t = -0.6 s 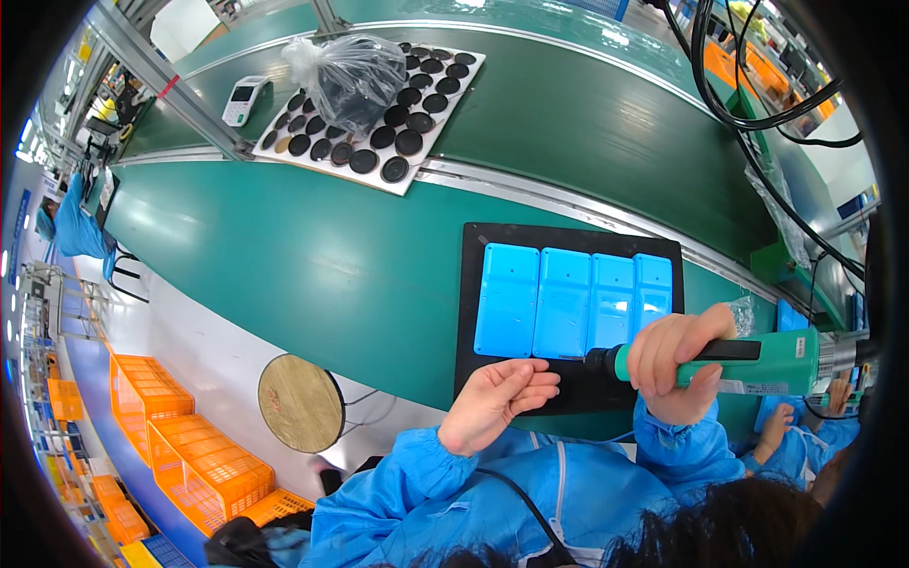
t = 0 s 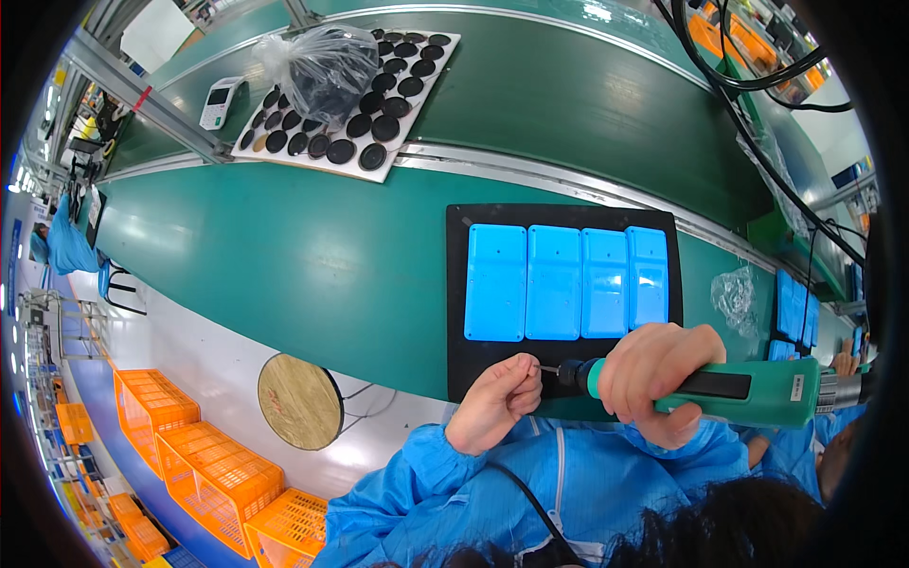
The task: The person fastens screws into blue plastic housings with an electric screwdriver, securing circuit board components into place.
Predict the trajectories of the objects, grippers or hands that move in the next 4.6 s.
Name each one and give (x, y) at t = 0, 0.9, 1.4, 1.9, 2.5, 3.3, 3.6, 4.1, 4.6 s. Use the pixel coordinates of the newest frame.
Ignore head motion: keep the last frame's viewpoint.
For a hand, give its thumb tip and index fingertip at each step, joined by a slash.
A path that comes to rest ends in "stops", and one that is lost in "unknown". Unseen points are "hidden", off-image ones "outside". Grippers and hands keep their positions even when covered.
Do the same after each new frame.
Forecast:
green electric screwdriver: (714, 389) (689, 371) (653, 360) (621, 394) (717, 368) (700, 378) (706, 376) (708, 359) (692, 394)
left hand: (524, 353)/(527, 380) (496, 330)/(472, 347) (505, 327)/(479, 311) (509, 329)/(480, 309) (491, 297)/(509, 306) (508, 344)/(534, 332) (515, 361)/(528, 361) (513, 363)/(518, 374) (503, 357)/(511, 387)
right hand: (664, 444)/(663, 382) (633, 394)/(625, 362) (577, 379)/(584, 351) (526, 405)/(550, 374) (731, 388)/(685, 340) (702, 415)/(665, 353) (717, 409)/(674, 356) (731, 381)/(683, 343) (682, 435)/(650, 389)

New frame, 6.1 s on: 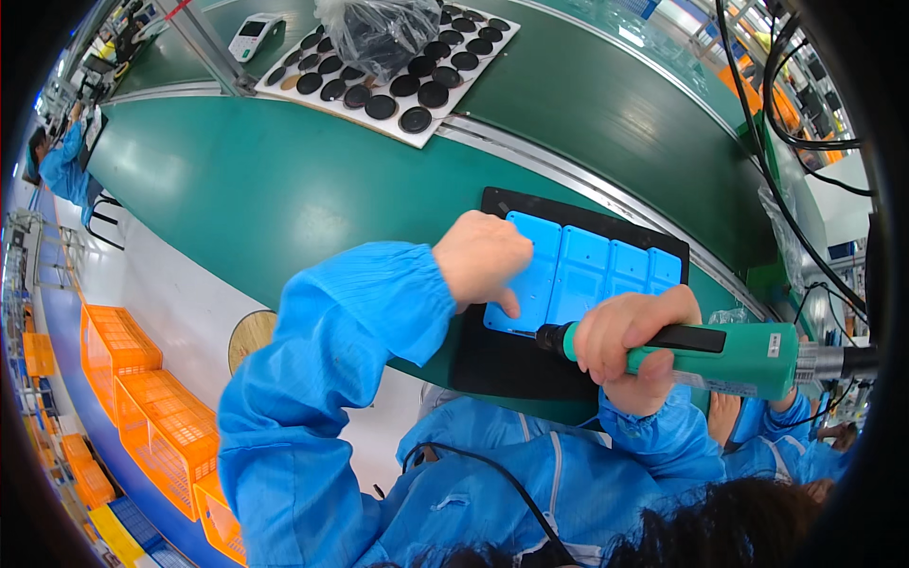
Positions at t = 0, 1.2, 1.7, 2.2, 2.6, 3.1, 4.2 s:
green electric screwdriver: (693, 352) (608, 360) (591, 369) (585, 362) (769, 337) (717, 226) (697, 218)
left hand: (515, 302)/(489, 270) (513, 311)/(494, 278) (518, 306)/(507, 272) (511, 281)/(517, 269) (532, 238)/(505, 241) (530, 149)/(546, 123) (434, 273)/(440, 259)
right hand: (665, 371)/(640, 335) (535, 381)/(545, 343) (511, 382)/(531, 348) (510, 377)/(526, 345) (773, 321)/(747, 306) (703, 246)/(717, 238) (687, 337)/(697, 319)

